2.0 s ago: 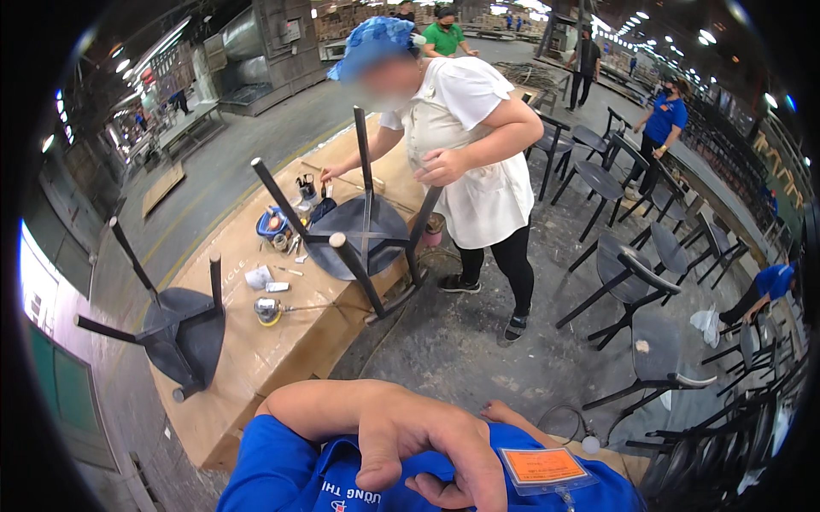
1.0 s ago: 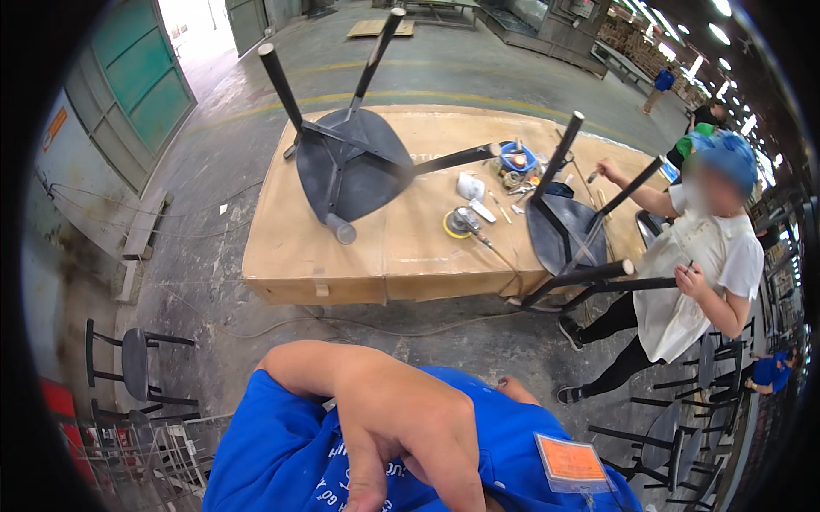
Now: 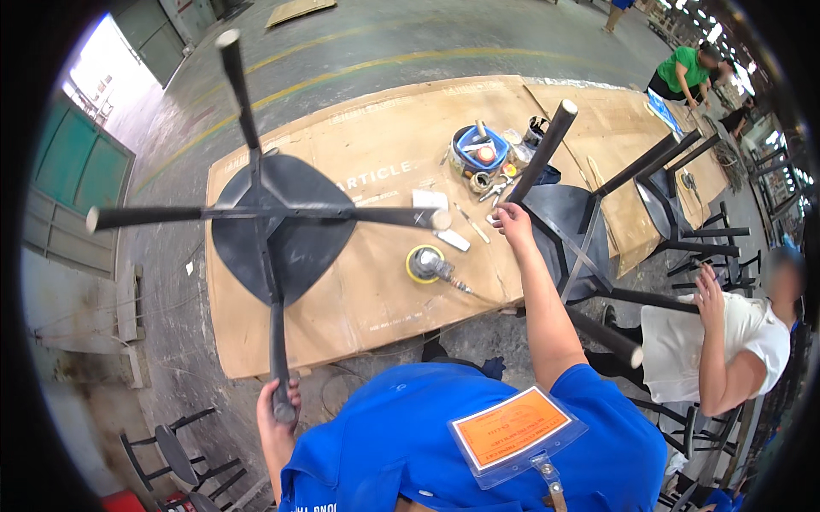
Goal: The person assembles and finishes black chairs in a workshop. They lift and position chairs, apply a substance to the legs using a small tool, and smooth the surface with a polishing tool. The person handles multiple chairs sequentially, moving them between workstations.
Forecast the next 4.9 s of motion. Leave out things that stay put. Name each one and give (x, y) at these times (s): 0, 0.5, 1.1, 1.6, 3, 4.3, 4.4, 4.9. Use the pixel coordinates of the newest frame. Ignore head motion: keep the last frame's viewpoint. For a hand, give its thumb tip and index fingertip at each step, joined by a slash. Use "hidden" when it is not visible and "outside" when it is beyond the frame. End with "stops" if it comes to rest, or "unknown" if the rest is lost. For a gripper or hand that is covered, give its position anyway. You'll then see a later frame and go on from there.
left hand: (273, 379)/(287, 379) (264, 398)/(265, 392) (264, 401)/(264, 405) (264, 411)/(270, 416) (286, 321)/(268, 296) (318, 310)/(304, 273) (318, 310)/(305, 273) (323, 311)/(312, 274)
right hand: (497, 211)/(495, 207) (488, 192)/(492, 191) (511, 140)/(511, 139) (513, 143)/(516, 147) (454, 210)/(454, 205) (438, 231)/(429, 210) (438, 231)/(430, 210) (432, 230)/(431, 210)

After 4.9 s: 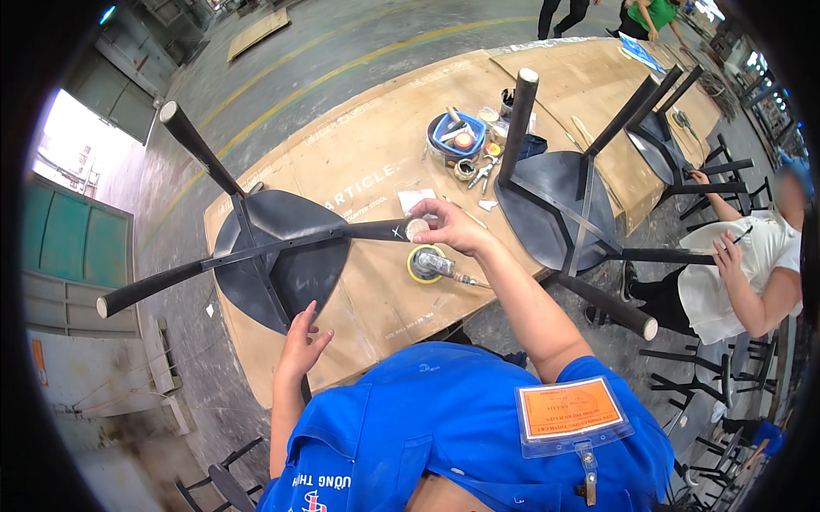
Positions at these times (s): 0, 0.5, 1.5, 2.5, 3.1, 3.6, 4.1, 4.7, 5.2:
small white glue bottle with nozzle: hidden hidden hidden hidden (460, 152) (500, 225) (475, 232) (466, 227) (466, 227)
left hand: (331, 335)/(314, 302) (333, 335)/(317, 303) (297, 382)/(280, 363) (304, 401)/(296, 393) (300, 390)/(286, 380) (297, 383)/(286, 374) stops
right hand: (415, 238)/(411, 217) (412, 238)/(408, 217) (477, 229)/(476, 231) (503, 131)/(505, 134) (462, 156)/(467, 148) (493, 234)/(497, 221) (465, 231)/(469, 220) (456, 228)/(462, 214) (457, 228)/(464, 214)

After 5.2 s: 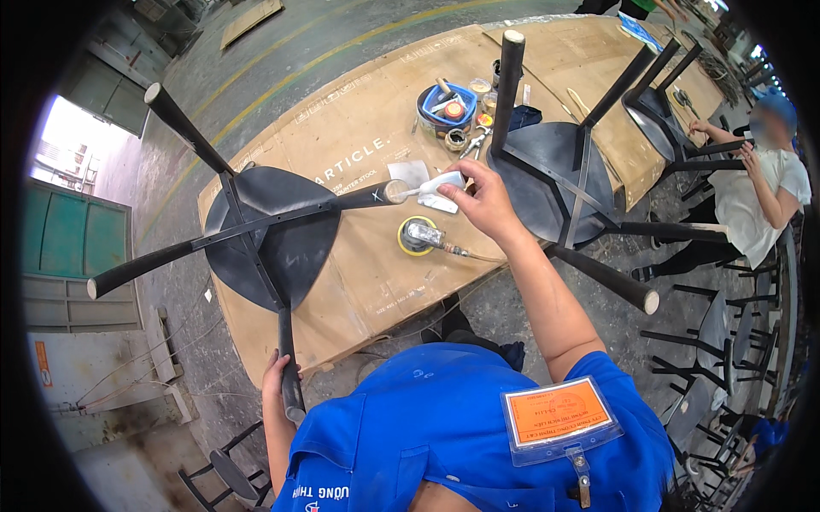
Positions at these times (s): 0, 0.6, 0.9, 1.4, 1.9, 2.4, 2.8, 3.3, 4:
small white glue bottle with nozzle: (443, 183) (442, 183) (444, 183) (451, 184) (462, 185) (487, 189) (481, 167) (467, 175) (467, 175)
narrow folded strip of white sandpaper: (437, 202) (437, 202) (437, 202) (437, 202) (437, 202) (437, 202) (437, 202) (437, 202) (458, 191)
right hand: (439, 190)/(447, 176) (438, 190)/(445, 177) (439, 189)/(446, 176) (447, 189)/(454, 175) (456, 189)/(462, 178) (488, 191)/(490, 189) (477, 171)/(482, 174) (451, 196)/(455, 187) (454, 186)/(455, 185)

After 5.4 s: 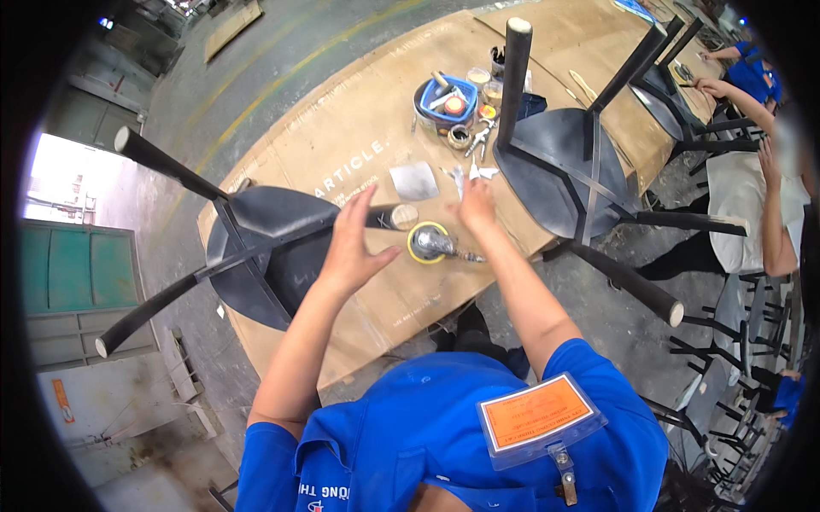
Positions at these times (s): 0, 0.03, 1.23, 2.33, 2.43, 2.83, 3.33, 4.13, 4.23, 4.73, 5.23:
air sander with yellow pad: (430, 242) (430, 242) (405, 187) (410, 184) (409, 186) (438, 219) (440, 264) (473, 265) (478, 268) (463, 245) (471, 241)
left hand: (392, 243)/(374, 192) (399, 232)/(382, 182) (412, 218)/(409, 197) (409, 218)/(406, 196) (410, 216)/(406, 194) (409, 219)/(406, 198) (412, 219)/(406, 199) (378, 239)/(370, 197) (332, 267)/(321, 230) (299, 369)/(313, 369) (303, 354)/(311, 350)
right hand: (449, 206)/(461, 187) (444, 213)/(453, 189) (417, 199)/(419, 144) (420, 199)/(420, 145) (421, 207)/(418, 151) (452, 238)/(462, 179) (438, 289)/(469, 238) (488, 284)/(476, 243) (486, 283)/(481, 242) (463, 249)/(456, 229) (448, 158)/(441, 157)

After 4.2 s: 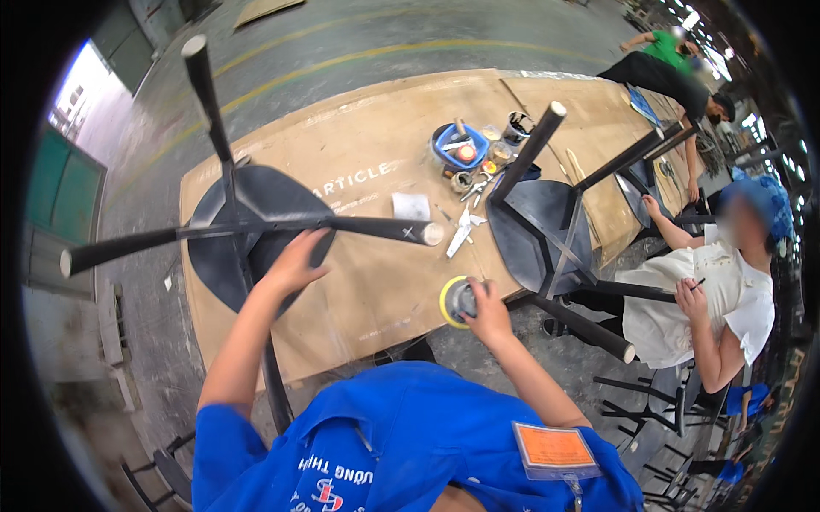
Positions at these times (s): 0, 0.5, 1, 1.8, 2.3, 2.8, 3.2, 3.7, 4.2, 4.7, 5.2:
black chair with a white X mark on one leg: (247, 230) (248, 228) (249, 231) (230, 212) (245, 193) (246, 190) (241, 193) (223, 217) (219, 223) (223, 216) (233, 203)
air sander with yellow pad: (461, 302) (442, 282) (447, 275) stops
left hand: (324, 270)/(324, 231) (253, 366)/(266, 370) (261, 351)/(270, 349) (195, 330)/(207, 332) (207, 382)/(170, 352) (201, 382)/(168, 352) (189, 388)/(168, 367) (189, 416)/(162, 401) (186, 392)/(162, 383) (184, 400)/(162, 385) (182, 399)/(169, 369)
right hand: (463, 317)/(467, 281) (437, 286)/(435, 267) (460, 201)/(451, 199) (432, 239)/(416, 243) (415, 252)/(410, 255) (477, 183)/(478, 181) (489, 161)/(496, 157) (493, 134)/(494, 138) (490, 136)/(492, 138) (481, 118)/(484, 120) (427, 280)/(421, 275)

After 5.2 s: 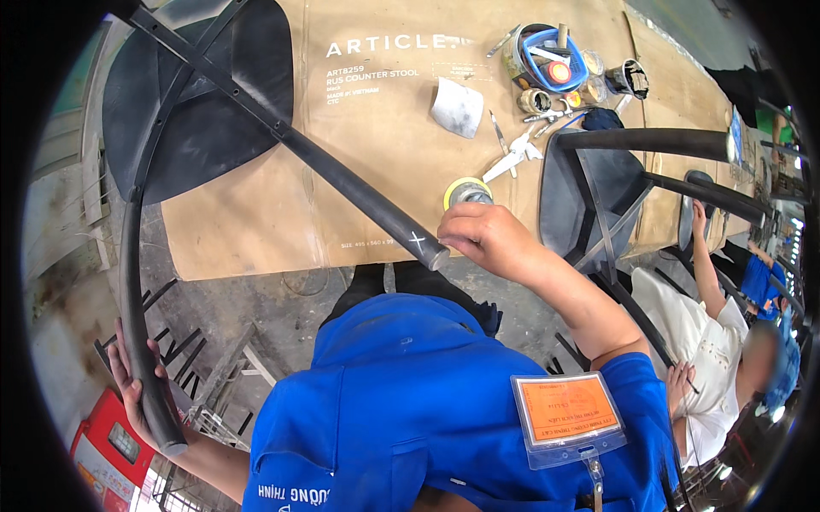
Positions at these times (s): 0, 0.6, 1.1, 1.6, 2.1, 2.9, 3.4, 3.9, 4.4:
black chair with a white X mark on one leg: (192, 74) (176, 94) (166, 101) (182, 89) (196, 71) (193, 79) (190, 84) (188, 86) hidden
small white glue bottle with nozzle: (520, 143) (520, 143) (520, 143) (520, 143) (514, 144) (519, 213) (490, 284) stops
left hand: (132, 383)/(114, 337) (133, 375)/(118, 324) stops
right hand: (450, 245)/(445, 238) (463, 282)/(438, 255) (438, 293)/(431, 246) (416, 295)/(402, 265) (515, 137)/(524, 142) (508, 221)/(522, 210) (488, 290)/(500, 280) (489, 286)/(500, 277) (491, 283)/(503, 274)

